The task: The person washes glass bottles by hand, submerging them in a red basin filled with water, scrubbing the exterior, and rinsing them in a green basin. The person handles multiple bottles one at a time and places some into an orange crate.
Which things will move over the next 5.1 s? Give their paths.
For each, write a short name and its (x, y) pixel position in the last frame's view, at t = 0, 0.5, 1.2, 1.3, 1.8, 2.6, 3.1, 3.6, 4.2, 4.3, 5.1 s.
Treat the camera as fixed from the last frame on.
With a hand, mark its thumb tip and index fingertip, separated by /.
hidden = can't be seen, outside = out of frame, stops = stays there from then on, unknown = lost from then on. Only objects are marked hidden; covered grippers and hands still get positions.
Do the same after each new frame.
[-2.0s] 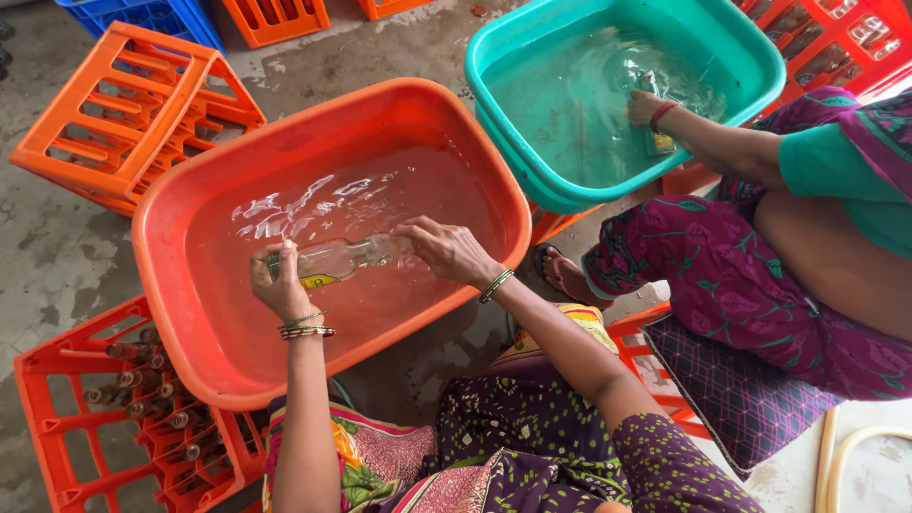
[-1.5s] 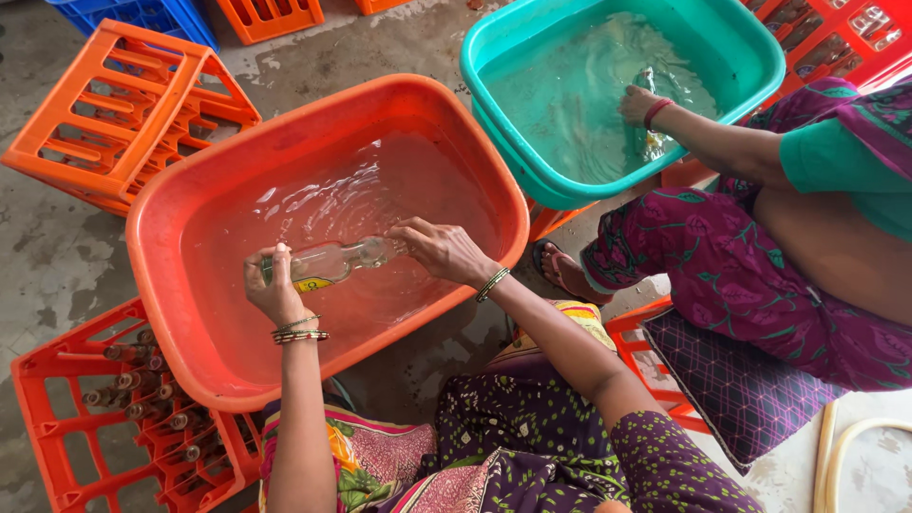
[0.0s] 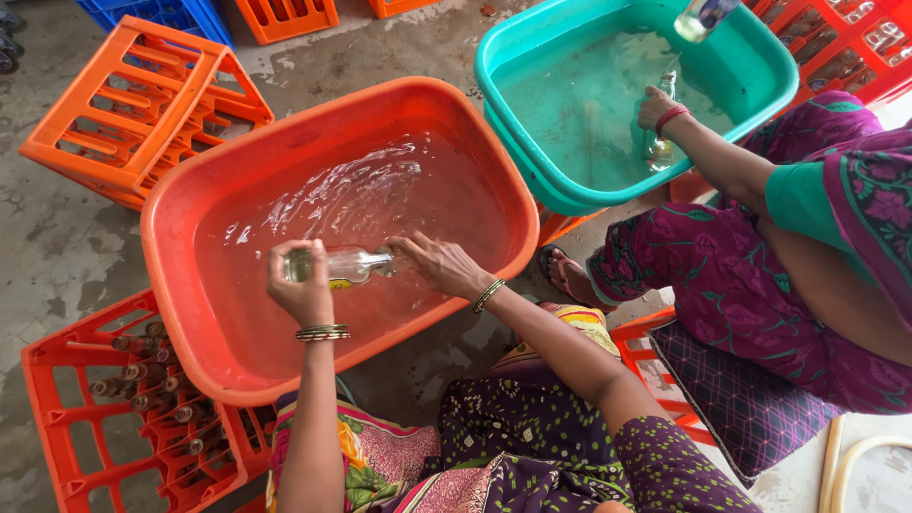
clear glass bottle with yellow label: (339, 266) (337, 272) (353, 288) (356, 285) (363, 297) (364, 307) stops
clear glass bottle with blue and white label: (707, 14) (707, 14) (679, 21) (664, 35) (480, 199) (420, 247) (419, 243) (421, 240) (424, 245) (422, 243) (456, 258)
left hand: (317, 242)/(307, 247) (331, 245)/(316, 249) (329, 257)/(317, 270) (331, 259)/(318, 273) (336, 272)/(321, 285) (426, 274)/(397, 250) (416, 277)/(389, 250) (416, 276)/(388, 247) (419, 283)/(396, 253) (421, 285)/(398, 256) (455, 312)/(447, 249)
right hand: (412, 272)/(388, 239) (680, 55)/(740, 41) (675, 10)/outside (638, 35)/(647, 17) (450, 229)/(465, 185) (434, 249)/(425, 201) (448, 223)/(427, 203) (450, 226)/(428, 202) (445, 220)/(426, 203) (449, 224)/(429, 195) (556, 278)/(561, 228)

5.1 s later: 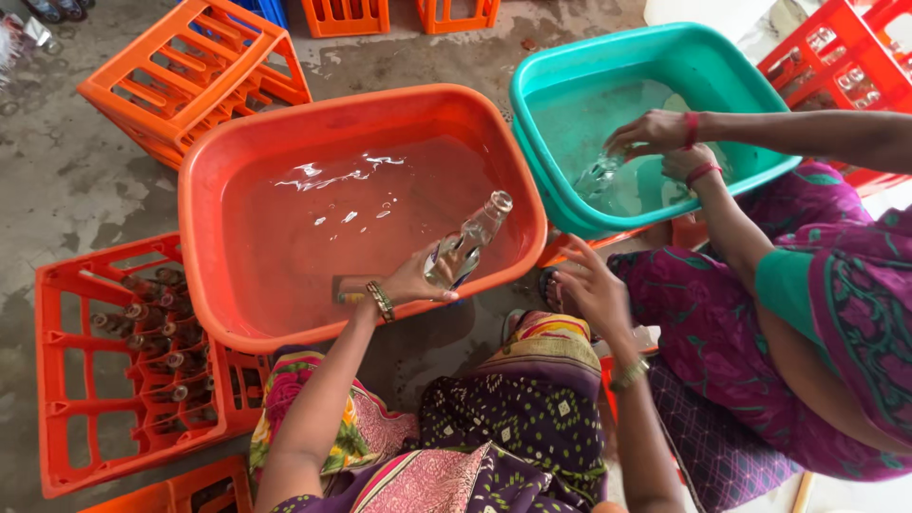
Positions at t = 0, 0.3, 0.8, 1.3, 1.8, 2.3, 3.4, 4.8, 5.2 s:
clear glass bottle with blue and white label: (467, 241) (540, 188) (671, 185) (710, 200) (694, 195) (539, 171) (610, 174) (605, 201) (605, 201)
glass bottle with blue label and gold foil neck: (597, 175) (597, 175) (597, 175) (599, 156) (524, 72) (299, 222) (361, 218) (385, 263) (405, 228)
left hand: (456, 299)/(458, 240) (516, 241)/(503, 201) (588, 179)/(576, 137) (601, 177)/(595, 152) (511, 52)/(505, 55) (299, 196)/(284, 198) (364, 201)/(360, 199) (415, 260)/(410, 234) (420, 237)/(401, 220)
right hand: (557, 282)/(568, 237) (542, 197)/(544, 167) (668, 179)/(690, 175) (718, 193)/(739, 196) (694, 186)/(719, 188) (539, 166)/(564, 152) (597, 175)/(620, 156) (445, 243)/(441, 231) (410, 263)/(414, 218)

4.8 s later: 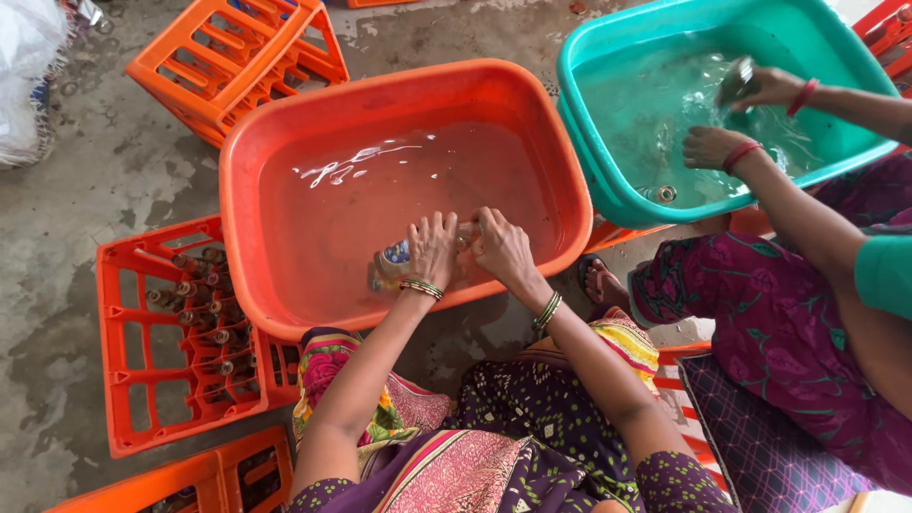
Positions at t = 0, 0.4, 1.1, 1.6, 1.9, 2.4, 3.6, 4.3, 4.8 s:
glass bottle with blue label and gold foil neck: (423, 249) (443, 214) (448, 246) (448, 256) (444, 259) (448, 254) (436, 234) (431, 231) (439, 232)
left hand: (453, 246)/(449, 220) (459, 224)/(440, 206) (412, 210)/(410, 188) (399, 229)/(396, 200) (396, 221)/(397, 205) (408, 217)/(402, 210) (456, 225)/(440, 210) (459, 236)/(449, 216) (461, 231)/(449, 213)
right hand: (484, 230)/(480, 218) (449, 250)/(453, 204) (445, 271)/(449, 221) (445, 282)/(445, 230) (444, 286)/(444, 233) (442, 276)/(450, 229) (451, 235)/(453, 216) (466, 226)/(464, 221) (459, 227)/(455, 213)

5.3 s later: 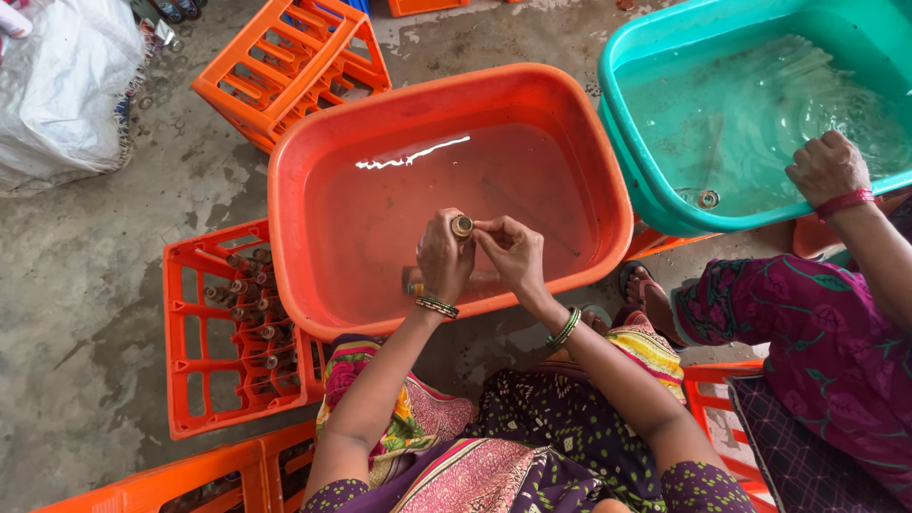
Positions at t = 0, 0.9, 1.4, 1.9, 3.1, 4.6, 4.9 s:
glass bottle with blue label and gold foil neck: (455, 239) (466, 239) (460, 223) (481, 242) (473, 246) (460, 301) (459, 256)
left hand: (475, 230)/(458, 215) (478, 233)/(460, 189) (489, 228)/(453, 203) (487, 268)/(479, 228) (476, 245)/(486, 223) (461, 311)/(491, 291) (464, 247)/(488, 244)
right hand: (476, 230)/(479, 227) (477, 272)/(476, 201) (478, 259)/(481, 206) (520, 211)/(514, 210) (509, 193)/(506, 190) (481, 226)/(480, 224) (509, 196)/(485, 199)

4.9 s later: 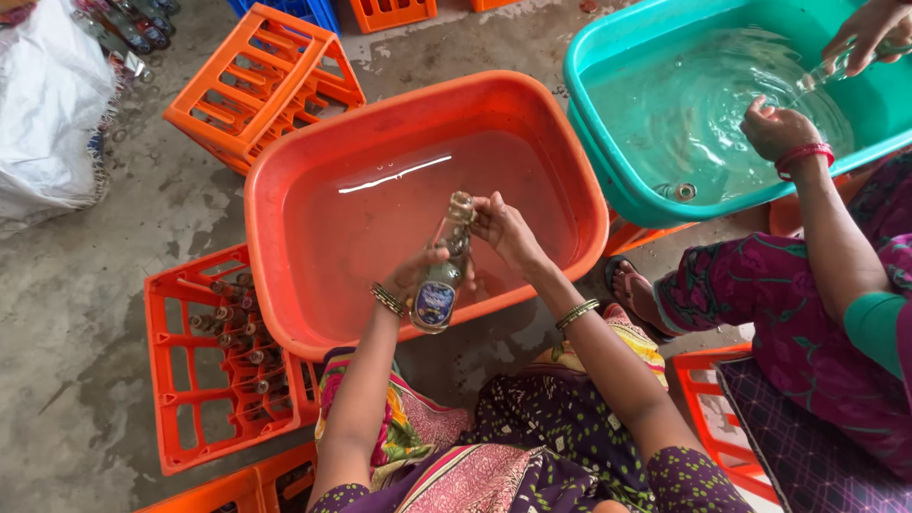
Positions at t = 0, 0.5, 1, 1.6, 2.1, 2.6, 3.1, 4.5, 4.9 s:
glass bottle with blue label and gold foil neck: (445, 264) (457, 219) (444, 220) (455, 243) (411, 233) (432, 246) (461, 244) (459, 294) (454, 258)
left hand: (449, 255)/(473, 250) (477, 245)/(452, 220) (455, 231)/(428, 206) (472, 263)/(457, 230) (438, 244)/(408, 226) (456, 253)/(447, 237) (484, 263)/(452, 242) (456, 319)/(451, 278) (462, 287)/(446, 246)
right hand: (489, 201)/(466, 206) (471, 203)/(477, 188) (478, 206)/(479, 211) (496, 187)/(495, 187) (537, 301)/(517, 300) (508, 292)/(508, 265) (494, 221)/(498, 219) (489, 253)/(485, 246) (498, 244)/(480, 218)

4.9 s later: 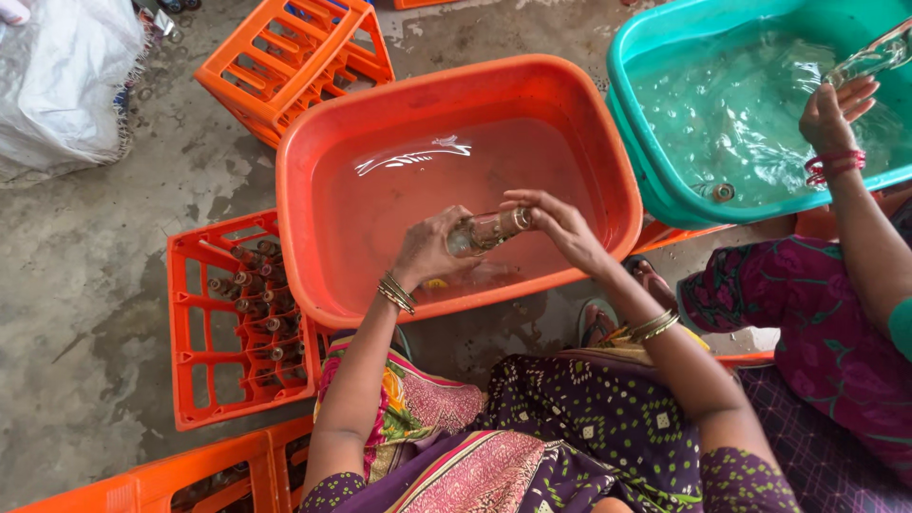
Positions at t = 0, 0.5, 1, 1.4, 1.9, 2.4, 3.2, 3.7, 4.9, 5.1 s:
glass bottle with blue label and gold foil neck: (477, 234) (492, 224) (490, 215) (487, 219) (483, 228) (482, 217) (480, 242) (479, 250) (458, 269) (456, 270)
left hand: (482, 264)/(469, 222) (514, 248)/(494, 214) (498, 234)/(479, 210) (500, 237)/(479, 212) (505, 242)/(484, 217) (500, 238)/(478, 214) (494, 262)/(491, 229) (493, 239)/(493, 241) (461, 283)/(467, 260) (456, 286)/(465, 266)
right hand: (525, 221)/(508, 194) (498, 211)/(514, 177) (526, 207)/(510, 179) (519, 206)/(505, 177) (527, 195)/(521, 188) (519, 201)/(519, 202) (532, 204)/(533, 205) (509, 202)/(512, 196) (517, 269)/(500, 264) (507, 280)/(496, 271)

